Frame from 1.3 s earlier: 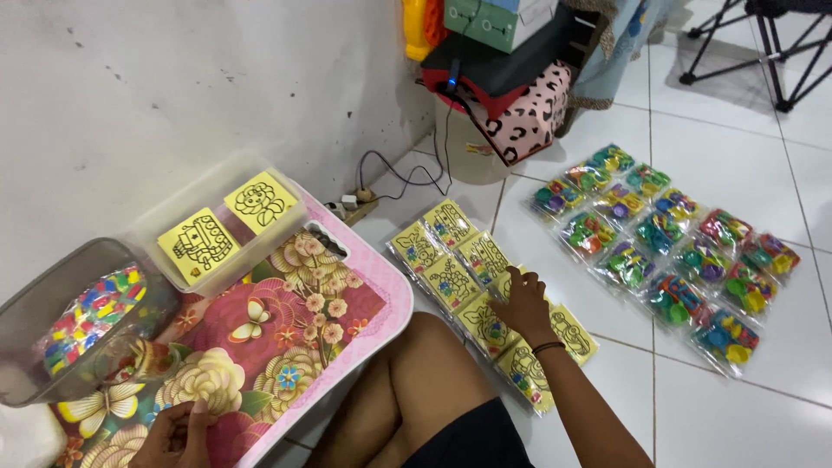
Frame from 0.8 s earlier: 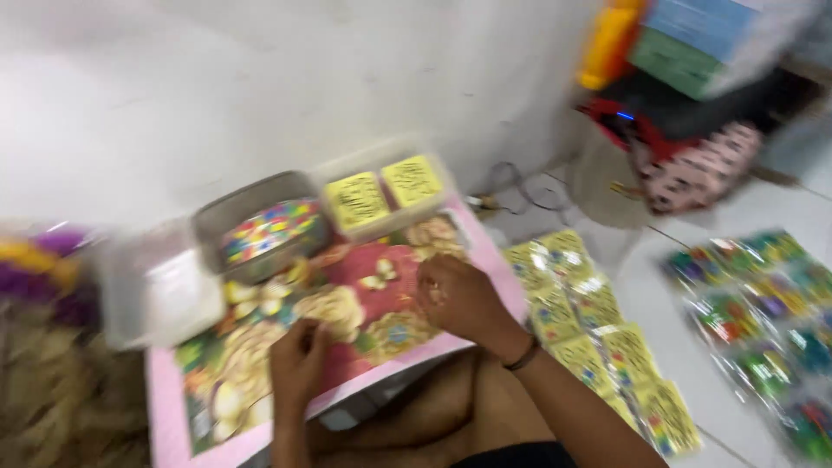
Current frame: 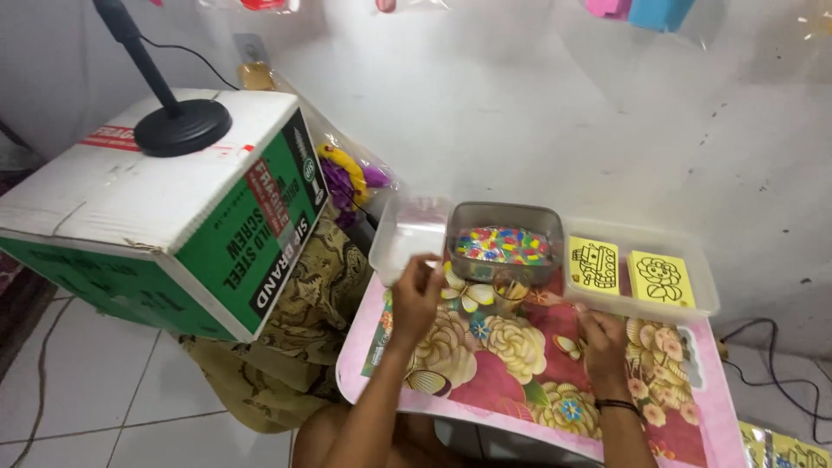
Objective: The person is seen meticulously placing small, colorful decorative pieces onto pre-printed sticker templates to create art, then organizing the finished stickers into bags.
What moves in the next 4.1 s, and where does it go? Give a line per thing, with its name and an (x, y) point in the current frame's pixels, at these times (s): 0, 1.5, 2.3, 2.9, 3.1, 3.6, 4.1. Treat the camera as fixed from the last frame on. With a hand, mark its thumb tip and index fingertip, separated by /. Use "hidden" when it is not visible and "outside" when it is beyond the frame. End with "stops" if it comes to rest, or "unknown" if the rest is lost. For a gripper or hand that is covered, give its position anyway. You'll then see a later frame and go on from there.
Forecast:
clear plastic bag: hidden (441, 206) (525, 340) (515, 346) (514, 345) (513, 335) (519, 333)
left hand: (442, 273)/(441, 258) (420, 231)/(423, 220) (510, 335)/(508, 330) (497, 342)/(496, 335) (492, 334)/(490, 338) (485, 330)/(483, 343) (493, 331)/(487, 341)
right hand: (584, 310)/(588, 338) (553, 300)/(544, 314) (545, 327)/(542, 326) (544, 333)/(541, 329) (540, 331)/(539, 330) (550, 313)/(543, 324) (569, 306)/(562, 323)

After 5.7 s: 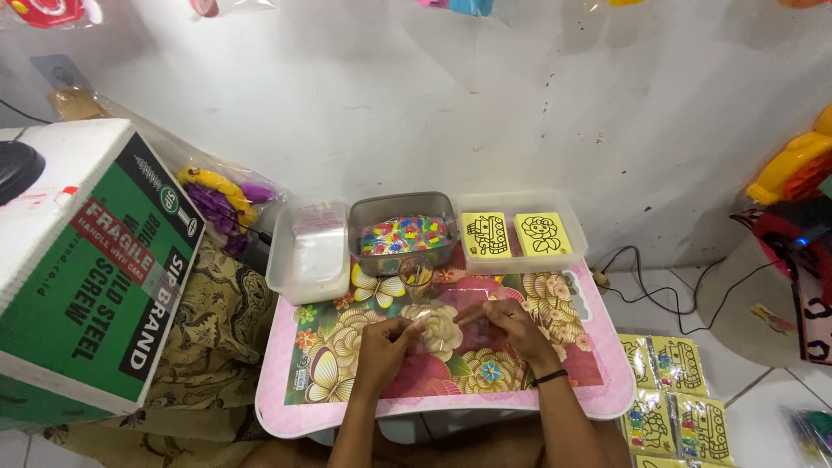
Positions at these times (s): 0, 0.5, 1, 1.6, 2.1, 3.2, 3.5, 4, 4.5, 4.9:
clear plastic bag: (450, 319) (451, 316) (446, 311) (445, 324) (447, 328) (445, 310) (446, 309) (441, 304) (444, 300) (449, 297)
left hand: (420, 326)/(423, 337) (418, 324)/(423, 341) (426, 332)/(427, 333) (409, 320)/(412, 347) (410, 318)/(415, 349) (414, 318)/(409, 342) (409, 320)/(414, 326) (408, 316)/(415, 323) stops
right hand: (484, 305)/(464, 322) (486, 302)/(468, 328) (473, 315)/(460, 292) (478, 305)/(477, 332) (487, 297)/(471, 316) (498, 285)/(476, 295) (518, 281)/(488, 275) (523, 280)/(519, 270) (520, 228)/(523, 236) (504, 245)/(506, 244)

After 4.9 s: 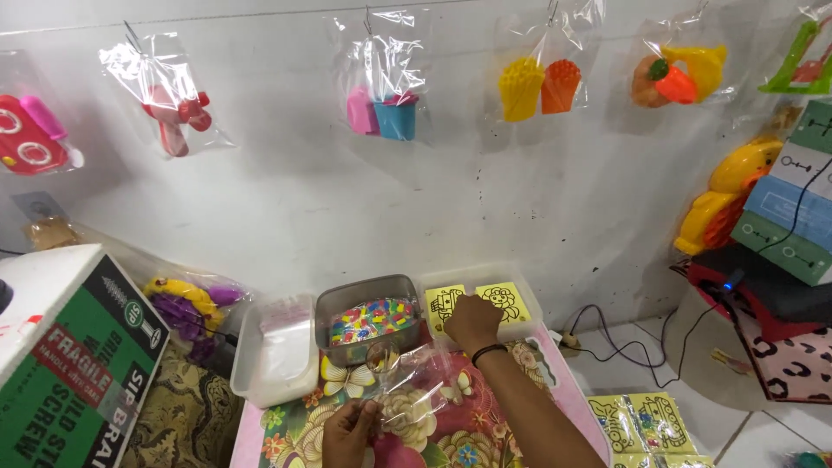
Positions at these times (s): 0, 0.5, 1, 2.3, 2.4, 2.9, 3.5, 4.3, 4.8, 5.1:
clear plastic bag: (413, 382) (415, 383) (414, 384) (406, 395) (405, 395) (405, 394) (403, 396) (408, 397) stops
yellow tank picture card: (446, 306) (443, 301) (442, 295) (479, 359) (479, 358) (475, 362) (468, 365) (454, 374) (444, 377) (441, 383)
right hand: (461, 323)/(464, 321) (463, 315)/(464, 313) (458, 299)/(455, 297) (485, 378)/(500, 361) (485, 378)/(500, 361) (482, 379)/(497, 365) (476, 383)/(489, 363) (456, 379)/(469, 369) (461, 379)/(458, 373) (457, 379)/(459, 367)

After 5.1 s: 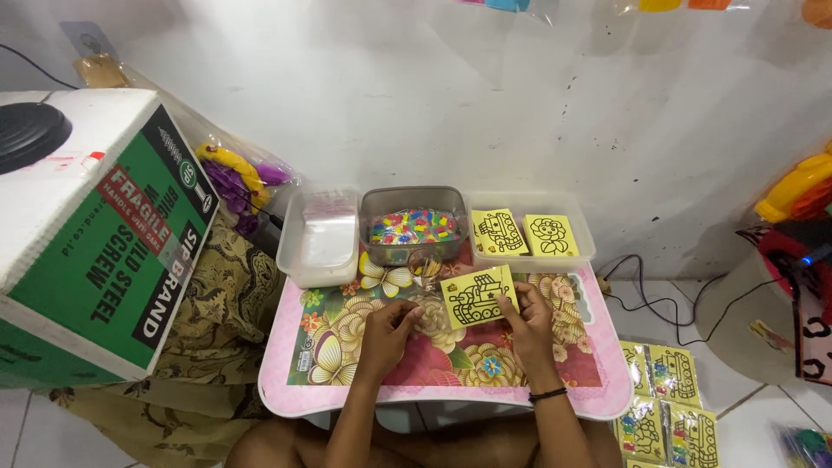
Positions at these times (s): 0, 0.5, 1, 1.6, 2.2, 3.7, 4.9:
clear plastic bag: (450, 303) (456, 303) (458, 303) (458, 304) (452, 309) (451, 311) (369, 266)
yellow tank picture card: (478, 296) (469, 298) (460, 300) (458, 301) (445, 308) (435, 311) (360, 274)
left hand: (420, 310)/(424, 316) (421, 308)/(424, 317) (427, 318)/(426, 316) (427, 321)/(425, 317) (431, 316)/(421, 329) (426, 316)/(423, 323) (355, 287)/(364, 288)
right hand: (500, 295)/(504, 285) (498, 298)/(504, 288) (498, 300)/(496, 291) (485, 304)/(493, 293) (482, 307)/(479, 297) (516, 293)/(493, 294) (439, 216)/(427, 210)

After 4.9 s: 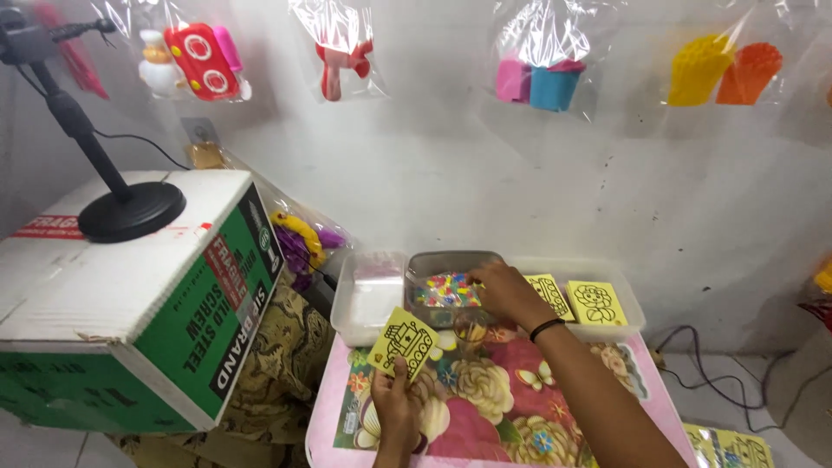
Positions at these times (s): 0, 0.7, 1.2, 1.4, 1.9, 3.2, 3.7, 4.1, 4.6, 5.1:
clear plastic bag: (412, 337) (414, 333) (426, 337) (438, 344) (464, 372) (490, 390) (498, 395) (500, 399) stops
yellow tank picture card: (403, 344) (405, 342) (417, 343) (427, 350) (452, 374) (478, 391) (486, 396) (487, 397) (484, 400) (490, 403)
strip of colorful sand packets: hidden hidden (480, 286) (491, 314) (519, 362) (490, 382) (491, 382) (488, 383) stops
left hand: (398, 358)/(405, 358) (400, 357)/(406, 352) (409, 356)/(417, 359) (420, 362)/(423, 362) (442, 381)/(443, 378) (471, 403)/(468, 386) (477, 395)/(474, 384) (478, 390)/(477, 382) (477, 395)/(477, 384) (478, 396)/(469, 410)
right hand: (480, 290)/(469, 284) (473, 291)/(457, 281) (482, 286)/(479, 280) (501, 315)/(499, 307) (533, 361)/(530, 345) (504, 382)/(507, 377) (504, 383)/(512, 383) (502, 383)/(506, 382) stops

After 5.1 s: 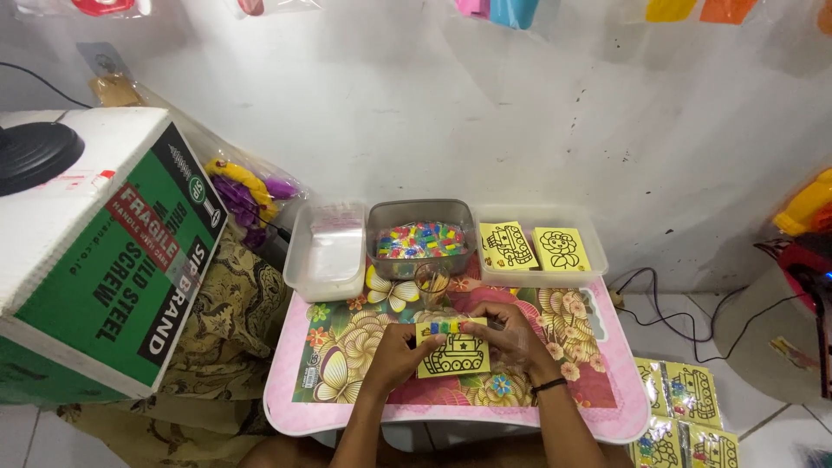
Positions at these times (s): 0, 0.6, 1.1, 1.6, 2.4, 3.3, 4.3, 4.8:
clear plastic bag: (464, 346) (464, 347) (466, 347) (466, 348) (466, 343) (407, 294) stops
yellow tank picture card: (452, 347) (452, 349) (454, 348) (454, 349) (454, 344) (400, 301) stops
strip of colorful sand packets: (445, 328) (447, 327) (444, 326) (443, 328) (441, 324) (371, 296) stops
left hand: (441, 341)/(432, 355) (440, 340)/(434, 353) (443, 340)/(428, 359) (442, 340)/(430, 357) (442, 336)/(434, 351) (375, 304)/(386, 301) stops
right hand: (466, 329)/(468, 330) (465, 331)/(465, 331) (465, 330)/(468, 331) (464, 336)/(465, 328) (467, 329)/(472, 325) (454, 303)/(433, 263) (458, 289)/(432, 254) (469, 269)/(466, 271)

